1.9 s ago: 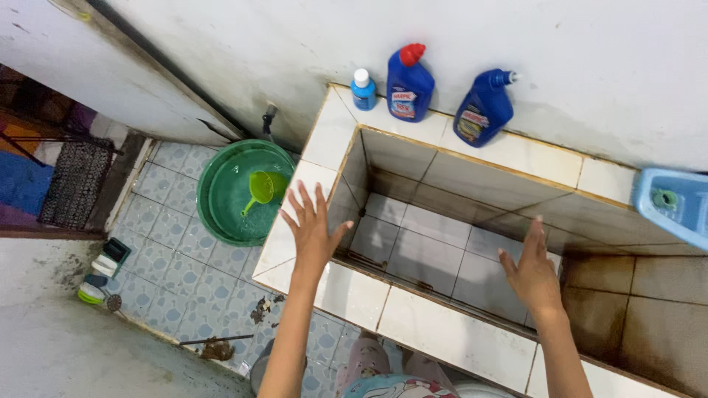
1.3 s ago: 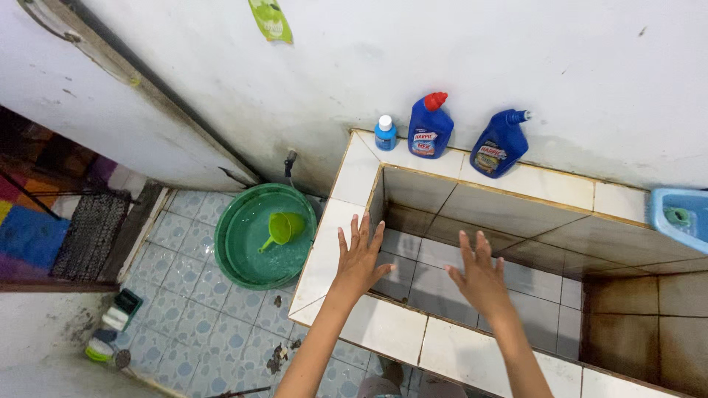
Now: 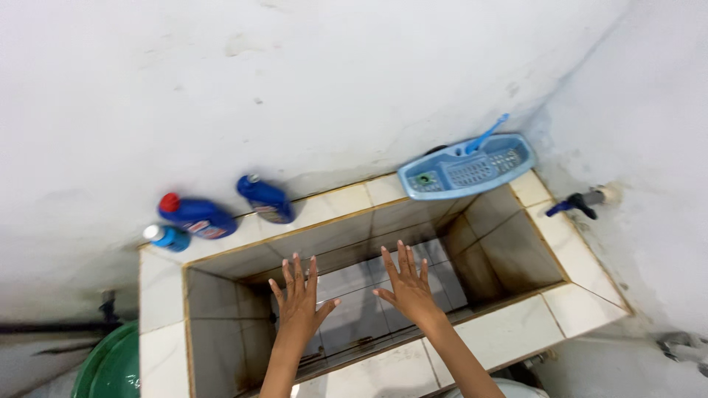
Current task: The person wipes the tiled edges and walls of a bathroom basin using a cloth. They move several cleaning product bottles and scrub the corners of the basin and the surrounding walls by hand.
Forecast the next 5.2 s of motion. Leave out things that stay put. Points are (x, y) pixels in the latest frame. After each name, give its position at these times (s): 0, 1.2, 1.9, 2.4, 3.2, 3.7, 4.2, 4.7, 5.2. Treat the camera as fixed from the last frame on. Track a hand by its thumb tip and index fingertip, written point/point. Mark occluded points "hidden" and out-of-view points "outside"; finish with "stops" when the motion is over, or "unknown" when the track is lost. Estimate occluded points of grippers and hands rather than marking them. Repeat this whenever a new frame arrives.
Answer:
left hand: (340, 301)/(313, 257) (402, 285)/(383, 239) (350, 308)/(315, 270) (285, 343)/(241, 313) (214, 377)/(179, 343) (235, 356)/(214, 312) (302, 329)/(288, 283) (397, 307)/(389, 260) (448, 302)/(440, 255)
right hand: (374, 292)/(383, 249) (469, 268)/(497, 237) (415, 272)/(427, 232) (351, 303)/(352, 261) (273, 347)/(276, 302) (279, 345)/(286, 301) (343, 324)/(356, 285) (435, 309)/(454, 273) (478, 301)/(501, 270)

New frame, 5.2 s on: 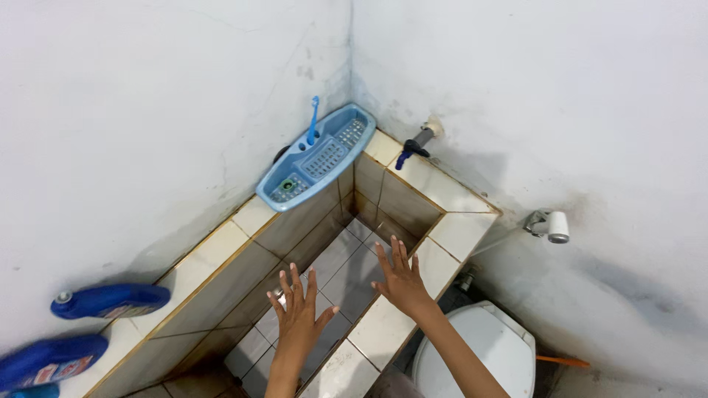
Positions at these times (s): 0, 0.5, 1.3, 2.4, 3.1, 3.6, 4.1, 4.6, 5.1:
dark blue cleaner bottle with blue nozzle: (113, 301) (113, 301) (113, 301) (113, 301) (113, 301) (113, 301) (113, 301) (113, 301) (115, 328)
left hand: (339, 308)/(313, 268) (353, 297)/(330, 261) (296, 366)/(254, 340) outside outside outside outside outside outside
right hand: (373, 284)/(378, 245) (399, 274)/(407, 237) (339, 312)/(332, 272) outside outside outside outside outside/(134, 373) (136, 327)/(128, 294)

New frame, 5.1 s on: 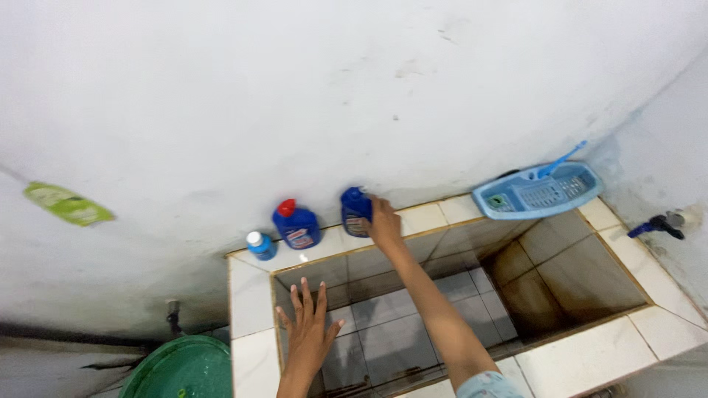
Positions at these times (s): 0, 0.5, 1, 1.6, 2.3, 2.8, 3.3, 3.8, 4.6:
dark blue cleaner bottle with blue nozzle: (356, 211) (411, 199) (468, 186) (479, 189) stops
blue cleaner bottle with red cap: (297, 224) (297, 224) (297, 224) (297, 224) (311, 228) (426, 201) (443, 196) (449, 199) (449, 199)
small light blue bottle with white cap: (261, 245) (261, 245) (261, 245) (261, 245) (261, 245) (261, 245) (261, 245) (261, 245) (278, 242)
left hand: (342, 321)/(322, 286) (396, 305)/(377, 271) (425, 291)/(403, 259) (407, 289)/(384, 258) (343, 304)/(316, 276) (386, 284)/(366, 254) (409, 279)/(388, 250) (380, 283)/(354, 253) (290, 302)/(261, 273)
right hand: (362, 220)/(373, 195) (416, 209)/(422, 189) (472, 197)/(482, 177) (441, 238)/(443, 229) (319, 236)/(325, 214) (427, 209)/(441, 199) (445, 206)/(460, 196) (393, 256)/(399, 242) (276, 253)/(288, 231)

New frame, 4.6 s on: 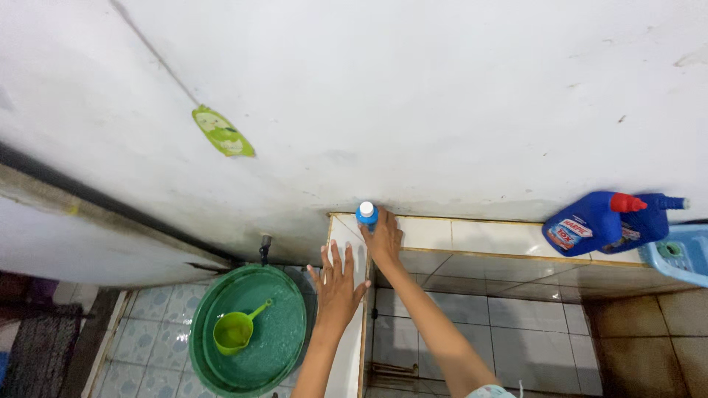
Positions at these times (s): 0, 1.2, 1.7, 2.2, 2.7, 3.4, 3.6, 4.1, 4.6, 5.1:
small light blue bottle with white cap: (367, 217) (541, 229) (530, 226) stops
left hand: (368, 284)/(347, 246) (498, 295)/(480, 253) (497, 297)/(479, 254) (445, 323)/(424, 282) (366, 352)/(342, 310) (365, 362)/(337, 319) (375, 370)/(348, 326) (353, 363)/(321, 323) (208, 283)/(186, 250) outside
right hand: (361, 227)/(378, 207) (523, 239)/(550, 233) (500, 274)/(507, 272) (470, 322)/(473, 299) (399, 345)/(409, 305) (394, 357)/(406, 313) (394, 357)/(404, 311) (368, 350)/(376, 302) (225, 284)/(219, 260) outside

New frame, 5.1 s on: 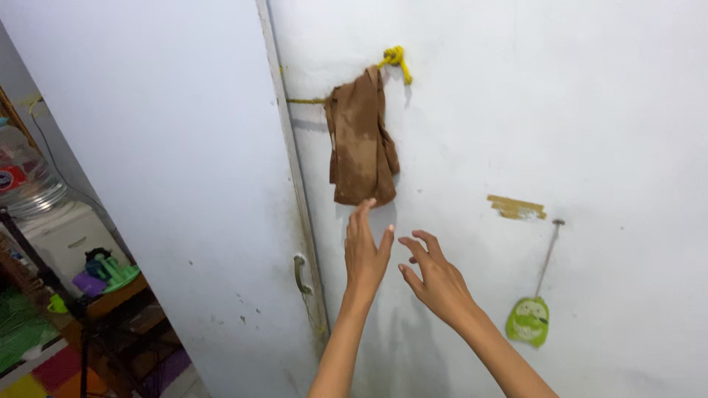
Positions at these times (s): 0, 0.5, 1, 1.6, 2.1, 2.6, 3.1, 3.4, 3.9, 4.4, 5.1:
brown cloth: (361, 138) (368, 138) (373, 166) outside outside outside outside outside outside outside outside
left hand: (391, 228)/(371, 201) (370, 190)/(361, 166) (404, 265)/(413, 238) outside/(488, 375) outside outside outside outside outside outside outside
right hand: (400, 267)/(400, 239) (401, 239)/(403, 225) (419, 210)/(393, 220) (560, 396)/(542, 380) outside outside outside outside outside outside outside

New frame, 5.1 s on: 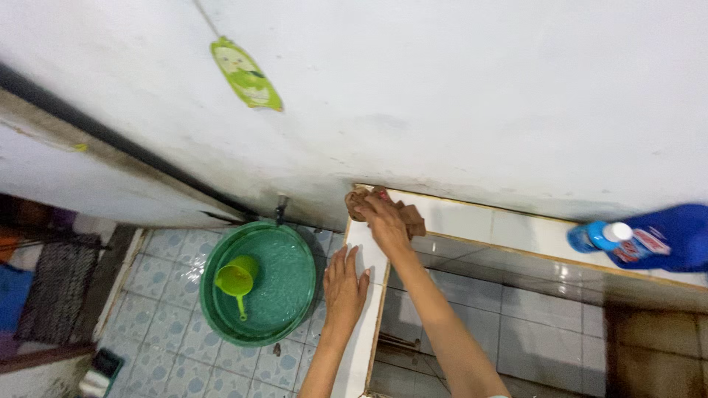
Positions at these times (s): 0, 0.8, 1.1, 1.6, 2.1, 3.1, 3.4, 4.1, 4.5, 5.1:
brown cloth: (382, 211) (420, 235) (387, 246) (374, 251) (384, 212) (495, 226) (497, 228) (425, 216) (395, 211) (361, 255)
left hand: (366, 273)/(353, 248) (364, 280)/(359, 259) (344, 285)/(340, 266) (357, 277)/(347, 251) (364, 277)/(353, 249) (376, 278)/(344, 245) (374, 278)/(355, 249) (377, 285)/(360, 256) (373, 289)/(356, 259) (304, 276)/(306, 259)
right hand: (375, 218)/(358, 207) (413, 238)/(406, 221) (382, 248)/(373, 235) (362, 266)/(353, 242) (385, 222)/(370, 200) (487, 235)/(489, 208) (491, 237)/(488, 210) (418, 223)/(405, 202) (380, 216)/(370, 200) (360, 268)/(337, 252)

